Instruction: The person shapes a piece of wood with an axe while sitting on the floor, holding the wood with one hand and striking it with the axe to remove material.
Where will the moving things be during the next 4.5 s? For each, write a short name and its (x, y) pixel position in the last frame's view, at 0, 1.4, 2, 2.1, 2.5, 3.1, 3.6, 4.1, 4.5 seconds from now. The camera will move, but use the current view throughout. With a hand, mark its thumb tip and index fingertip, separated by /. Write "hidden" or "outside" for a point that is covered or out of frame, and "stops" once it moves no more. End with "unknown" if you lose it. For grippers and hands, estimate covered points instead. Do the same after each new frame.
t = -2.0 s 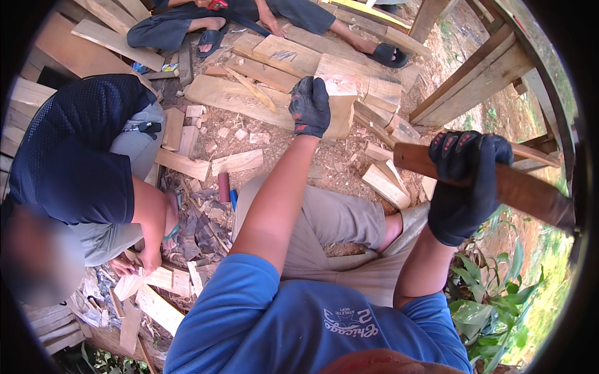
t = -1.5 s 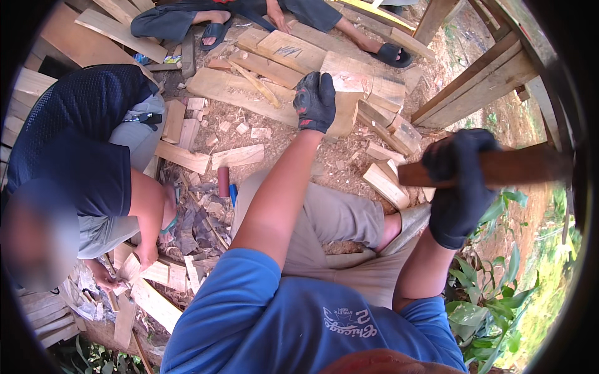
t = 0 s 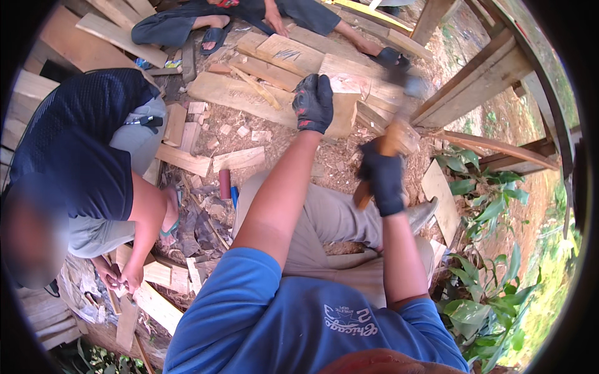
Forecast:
wooden-handled axe: (393, 134) (369, 140) (440, 169) (371, 142) (496, 184) (457, 144) (376, 129) (363, 118) (497, 146)
left hand: (325, 79)/(323, 88) (319, 77)/(320, 81) (320, 78)/(321, 83) (318, 77)/(320, 80) (326, 77)/(321, 83) (324, 77)/(320, 84) (315, 79)/(314, 79) (316, 80)/(315, 79) (317, 80)/(320, 80)
right hand: (370, 148)/(375, 152) (351, 154)/(355, 164) (383, 153)/(384, 160) (354, 155)/(357, 166) (418, 149)/(421, 157) (419, 146)/(420, 151) (357, 150)/(358, 161) (351, 141)/(352, 146) (431, 120)/(428, 134)

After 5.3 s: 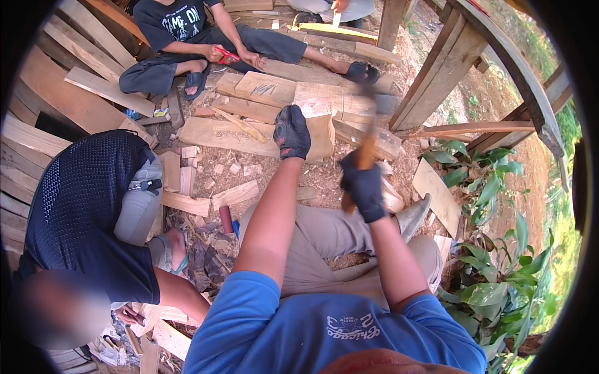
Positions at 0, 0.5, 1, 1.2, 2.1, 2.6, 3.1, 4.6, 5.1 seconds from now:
wooden-handled axe: (368, 140) (486, 166) (428, 138) (480, 166) (360, 146) (368, 135) (476, 147) (364, 157) (364, 159)
thick hewn wood block: (317, 128) (314, 128) (321, 129) (320, 129) (320, 128) (323, 131) (319, 131) (330, 129) (336, 136)
left hand: (295, 108)/(299, 110) (295, 106)/(298, 116) (301, 109)/(300, 117) (303, 107)/(300, 115) (299, 112)/(301, 120) (304, 108)/(302, 116) (303, 108)/(301, 118) (311, 107)/(309, 118) (322, 118)/(319, 120)
right hand: (342, 166)/(346, 171) (406, 140)/(412, 143) (383, 152)/(391, 153) (400, 152)/(406, 153) (342, 171)/(347, 175) (342, 158)/(348, 158) (390, 139)/(400, 138) (354, 181)/(358, 183) (342, 185)/(349, 192)

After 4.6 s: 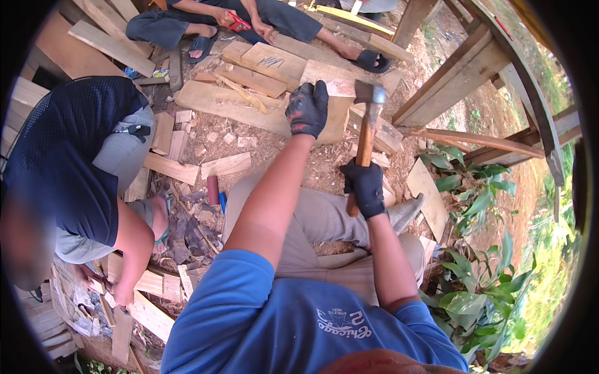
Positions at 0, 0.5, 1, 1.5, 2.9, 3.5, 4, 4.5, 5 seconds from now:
wooden-handled axe: (366, 142) (366, 145) (394, 184) (362, 199) (358, 198) (362, 199) (372, 196) (446, 154) (363, 131)
thick hewn wood block: (333, 109) (340, 117) (343, 125) (321, 115) (281, 101) (272, 95) (283, 94) (287, 98) (292, 98)
left hand: (317, 83)/(312, 95) (328, 97)/(323, 98) (329, 91)/(341, 89) (301, 67)/(310, 68) (261, 52)/(250, 59) (273, 46)/(254, 44) (287, 52)/(275, 54) (277, 50)/(267, 54) (277, 50)/(269, 55)
right hand: (352, 166)/(356, 168) (340, 167)/(346, 176) (370, 196)/(371, 202) (343, 204)/(343, 209) (338, 203)/(339, 207) (341, 206)/(341, 209) (350, 206)/(352, 210) (402, 138)/(401, 143) (337, 142)/(340, 151)

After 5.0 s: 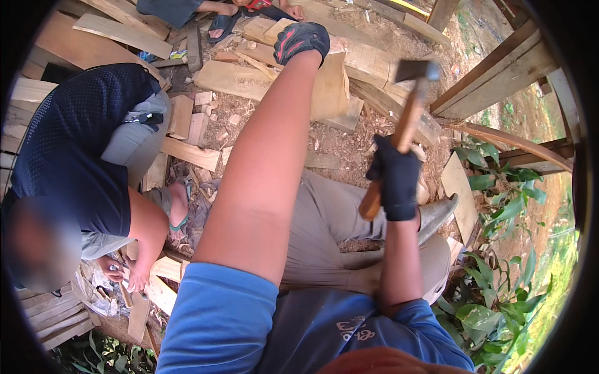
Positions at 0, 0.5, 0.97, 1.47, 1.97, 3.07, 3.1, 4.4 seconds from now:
wooden-handled axe: (406, 126) (354, 127) (446, 112) (448, 126) (365, 148) (531, 173) (541, 192) (401, 118)
left hand: (308, 26)/(299, 32) (308, 27)/(301, 33) (309, 30)/(303, 36) (305, 27)/(298, 34) (304, 28)/(295, 33) (312, 40)/(299, 43) (313, 38)/(302, 43) (309, 44)/(297, 45)
right hand: (377, 135)/(378, 146) (337, 141)/(341, 148) (383, 121)/(385, 132) (410, 131)/(411, 141) (347, 153)/(350, 161) (490, 151)/(493, 151) (507, 157)/(509, 156) (380, 132)/(383, 145)

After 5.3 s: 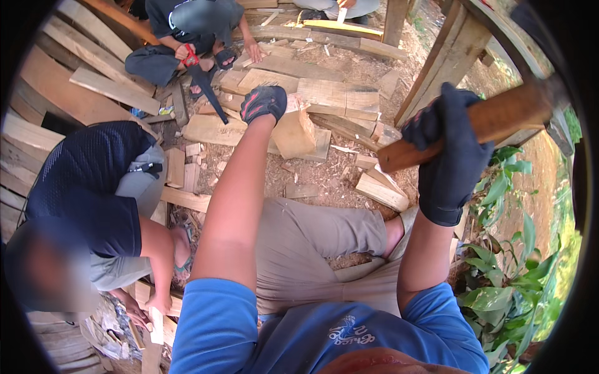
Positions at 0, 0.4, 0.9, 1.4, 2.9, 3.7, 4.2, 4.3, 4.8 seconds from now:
wooden-handled axe: (496, 114) (327, 158) (364, 118) (391, 131) (358, 167) (343, 182) (406, 126) (337, 138) (347, 183)
right hand: (435, 95)/(434, 105) (316, 174)/(325, 181) (330, 136)/(336, 148) (369, 146)/(373, 144) (342, 172)/(347, 179) (328, 188)/(333, 194) (356, 123)/(359, 133) (316, 152)/(321, 161) (339, 196)/(346, 200)

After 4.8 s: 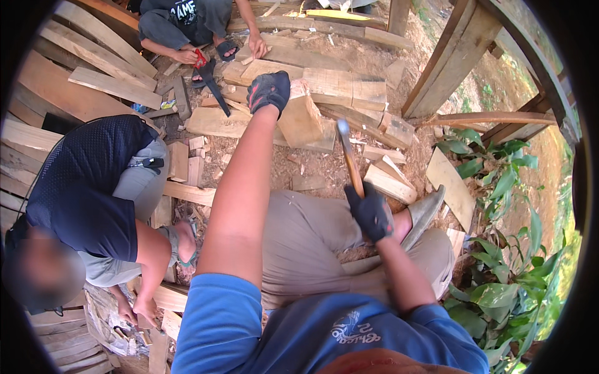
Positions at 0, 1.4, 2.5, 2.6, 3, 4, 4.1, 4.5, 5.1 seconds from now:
wooden-handled axe: (355, 175) (368, 213) (371, 213) stops
thick hewn wood block: (299, 115) (306, 159) (309, 140) (310, 111) (323, 102) (317, 105) (316, 105) (315, 104) (307, 91)
left hand: (280, 74)/(273, 81) (262, 151)/(267, 146) (300, 118)/(297, 119) (295, 93)/(298, 92) (310, 90)/(315, 87) (291, 93)/(308, 84) (288, 95)/(307, 84) (287, 94)/(309, 81) (305, 100)/(287, 87)
right hand: (346, 189)/(354, 193) (358, 221)/(356, 228) (364, 218)/(359, 226) (368, 220)/(362, 228) (370, 228)/(364, 233) unknown

